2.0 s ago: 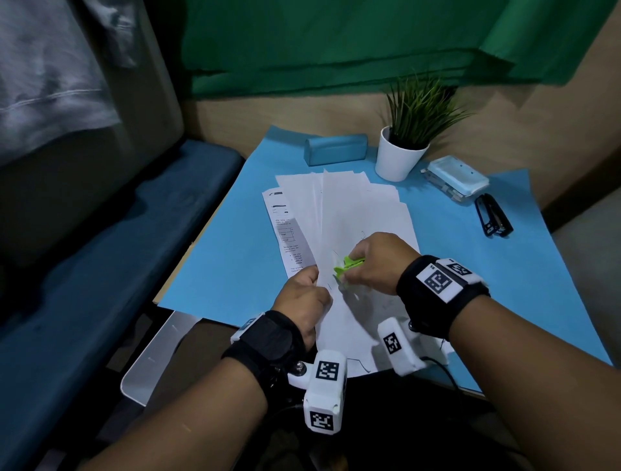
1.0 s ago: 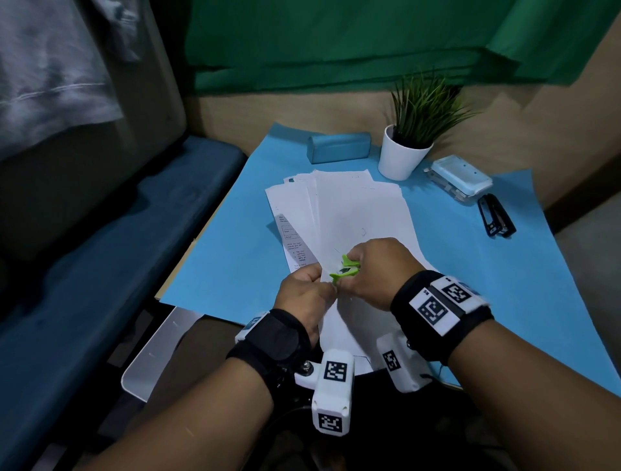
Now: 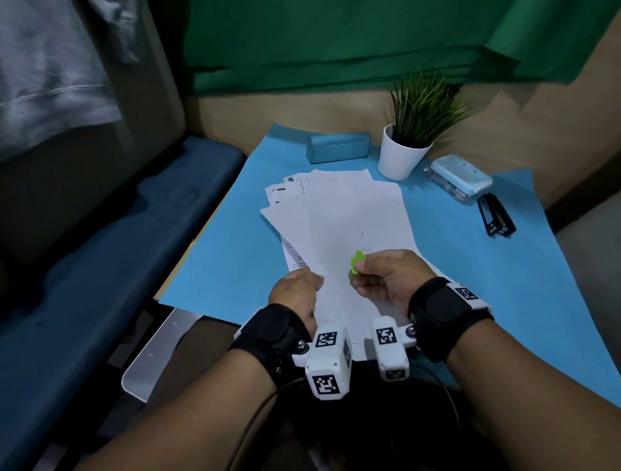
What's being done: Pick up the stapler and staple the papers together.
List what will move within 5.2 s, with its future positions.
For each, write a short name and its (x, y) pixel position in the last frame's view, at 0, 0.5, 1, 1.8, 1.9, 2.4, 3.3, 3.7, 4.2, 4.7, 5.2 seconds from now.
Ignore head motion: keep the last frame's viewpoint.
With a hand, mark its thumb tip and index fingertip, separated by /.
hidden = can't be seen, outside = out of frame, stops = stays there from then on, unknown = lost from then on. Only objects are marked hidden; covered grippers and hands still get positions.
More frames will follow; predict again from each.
green staple remover: (357, 262) (351, 273) (347, 271) (371, 263) (368, 269) (370, 274) (358, 273) (356, 274) (356, 275) (370, 267) (374, 261)
left hand: (321, 280)/(318, 267) (337, 300)/(345, 270) (333, 297)/(340, 273) (338, 284)/(334, 282) (355, 274)/(334, 270) (343, 291)/(337, 282) (341, 293)/(342, 279) (339, 293)/(344, 278) (341, 289)/(326, 283) (341, 274)/(335, 279) (339, 276)/(329, 273)
right hand: (355, 267)/(355, 271) (339, 284)/(352, 276) (338, 283)/(346, 269) (368, 266)/(369, 267) (365, 275)/(368, 274) (362, 284)/(360, 260) (344, 281)/(367, 279) (346, 283)/(365, 286) (355, 285)/(363, 285) (367, 273)/(369, 272) (366, 273)/(372, 266)

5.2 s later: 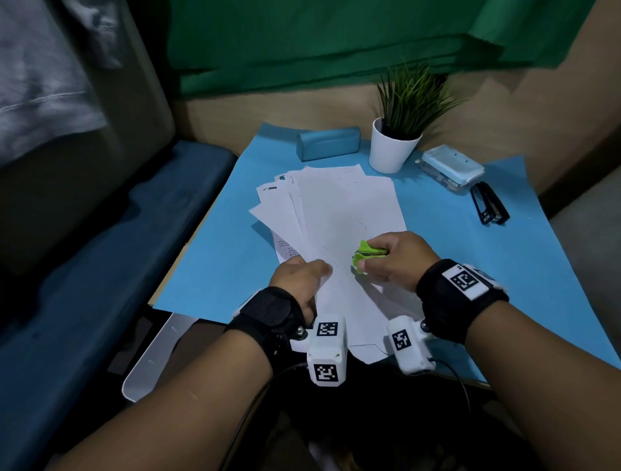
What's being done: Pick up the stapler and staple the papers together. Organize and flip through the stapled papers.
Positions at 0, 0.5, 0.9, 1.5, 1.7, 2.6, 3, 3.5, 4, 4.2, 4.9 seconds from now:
green staple remover: (367, 255) (354, 262) (346, 266) (349, 265) (362, 256) (341, 249) (338, 247) (337, 249) (341, 249) (341, 249) (350, 244)
blank white paper sheets: (342, 251) (339, 243) (339, 241) (341, 249) (341, 249) (336, 233) (334, 230) (333, 232) (336, 233) (340, 233) (334, 254)
left hand: (332, 272)/(322, 270) (346, 267)/(327, 267) (327, 280)/(312, 276) (327, 279)/(313, 278) (324, 273)/(314, 274) (330, 270)/(325, 260) (329, 276)/(332, 256) (331, 274)/(331, 259) (331, 275)/(334, 261) (329, 265)/(328, 266) (307, 260)/(302, 266)
right hand: (360, 268)/(365, 261) (344, 272)/(355, 266) (335, 272)/(359, 272) (347, 272)/(350, 274) (360, 258)/(357, 262) (330, 261)/(347, 255) (331, 259)/(351, 255) (333, 259)/(353, 256) (334, 261)/(346, 257) (333, 261)/(336, 251) (346, 248)/(348, 249)

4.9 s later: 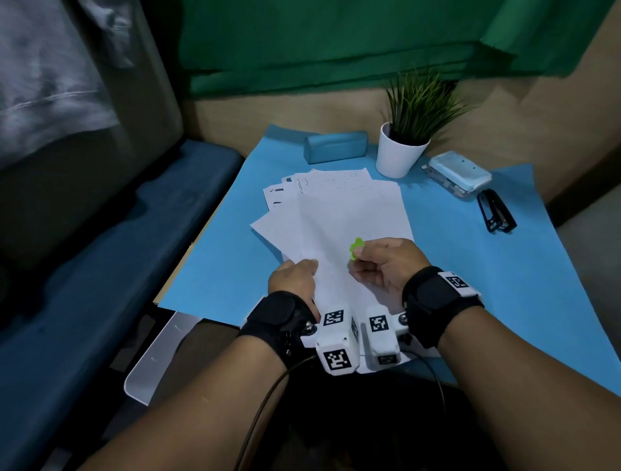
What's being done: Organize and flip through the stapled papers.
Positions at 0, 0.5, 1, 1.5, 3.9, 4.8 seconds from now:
green staple remover: (356, 249) (389, 238) (387, 255) (388, 246) (542, 335) (543, 332)
blank white paper sheets: (340, 257) (348, 265) (328, 211) (326, 151) (492, 310) (492, 310)
printed paper stack: (278, 195) (278, 195) (278, 195) (278, 195) (361, 247) (321, 222)
left hand: (312, 263)/(307, 269) (309, 269)/(301, 259) (299, 186)/(304, 180) (290, 127)/(294, 124) (304, 215)/(300, 213) (268, 155)/(272, 146)
right hand: (352, 253)/(354, 253) (380, 244)/(387, 243) (377, 263)/(386, 257) (375, 252)/(389, 252) (534, 362)/(545, 348) (528, 349)/(535, 332)

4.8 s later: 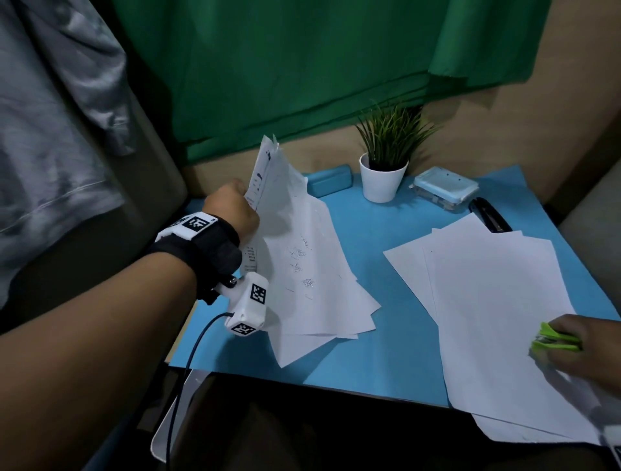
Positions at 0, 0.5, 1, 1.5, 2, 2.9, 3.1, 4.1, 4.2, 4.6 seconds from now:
green staple remover: (555, 340) (553, 340) (557, 341) (555, 337) (448, 274) (465, 253) (457, 227) (333, 318) stops
printed paper stack: (306, 262) (275, 239) (232, 210) (230, 206) (323, 289) (388, 319) (401, 324) (413, 304) stops
left hand: (248, 211)/(251, 202) (233, 172)/(237, 166) (168, 162)/(172, 155) (164, 177)/(166, 166) (258, 300)/(257, 281) (280, 308)/(278, 308) (291, 328)/(301, 320) (311, 344)/(324, 316) stops
right hand: (542, 362)/(548, 341) (541, 354)/(560, 348) (544, 355)/(562, 345) (554, 360)/(558, 336) (473, 300)/(437, 278) (462, 266)/(460, 250) (443, 250)/(449, 226) (323, 330)/(347, 329) stops

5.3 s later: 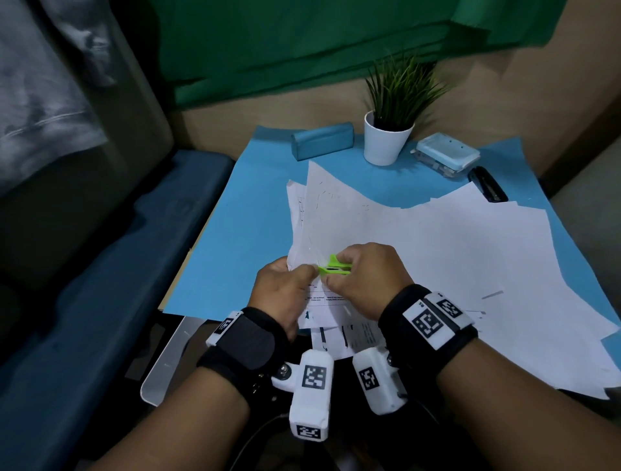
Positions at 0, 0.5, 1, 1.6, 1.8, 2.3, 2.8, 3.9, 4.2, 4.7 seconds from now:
green staple remover: (336, 266) (353, 253) (333, 259) (326, 268) (326, 267) (323, 266) (325, 265) (329, 256) (322, 262) (323, 264)
printed paper stack: (427, 260) (421, 257) (416, 253) (416, 258) (417, 258) (416, 256) stops
left hand: (317, 274)/(324, 268) (308, 276)/(307, 277) (307, 285)/(313, 278) (310, 295)/(322, 275) (310, 293)/(321, 275) (310, 292)/(322, 273) (311, 293)/(315, 279) (308, 280)/(311, 274) (309, 288)/(321, 274) (307, 289)/(319, 274)
right hand: (324, 273)/(337, 271) (346, 254)/(345, 257) (322, 269)/(336, 262) (312, 273)/(331, 272) (312, 273)/(333, 275) (311, 274)/(339, 276) (318, 275)/(328, 278) (318, 265)/(331, 258) (311, 271)/(337, 274) (308, 270)/(331, 273)

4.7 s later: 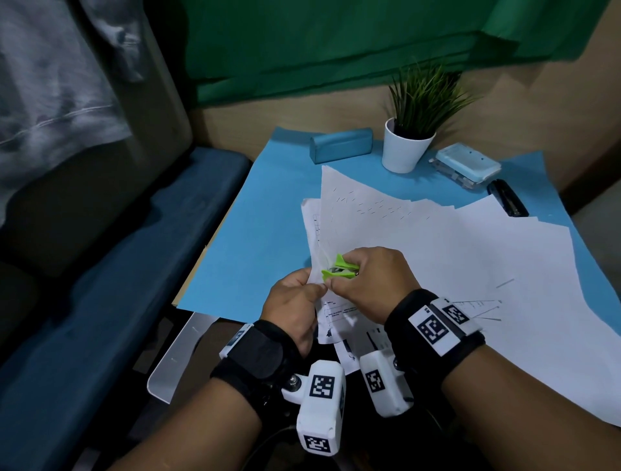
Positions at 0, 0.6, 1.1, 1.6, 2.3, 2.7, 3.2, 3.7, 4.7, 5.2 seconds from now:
green staple remover: (340, 269) (339, 270) (344, 265) (369, 260) (338, 277) (337, 273) (335, 275) (354, 265) (345, 269) (342, 270)
left hand: (322, 294)/(335, 279) (329, 286)/(337, 280) (316, 295)/(317, 286) (332, 273)/(320, 276) (320, 294)/(327, 280) (320, 292)/(325, 278) (316, 292)/(321, 279) (318, 280)/(316, 278) (324, 285)/(331, 270) (319, 283)/(322, 274)
right hand: (325, 275)/(347, 279) (325, 276)/(334, 271) (341, 267)/(341, 271) (365, 263)/(371, 264) (324, 283)/(353, 289) (323, 278)/(341, 277) (334, 284)/(339, 286) (349, 270)/(354, 273) (333, 273)/(349, 275) (339, 277)/(345, 280)

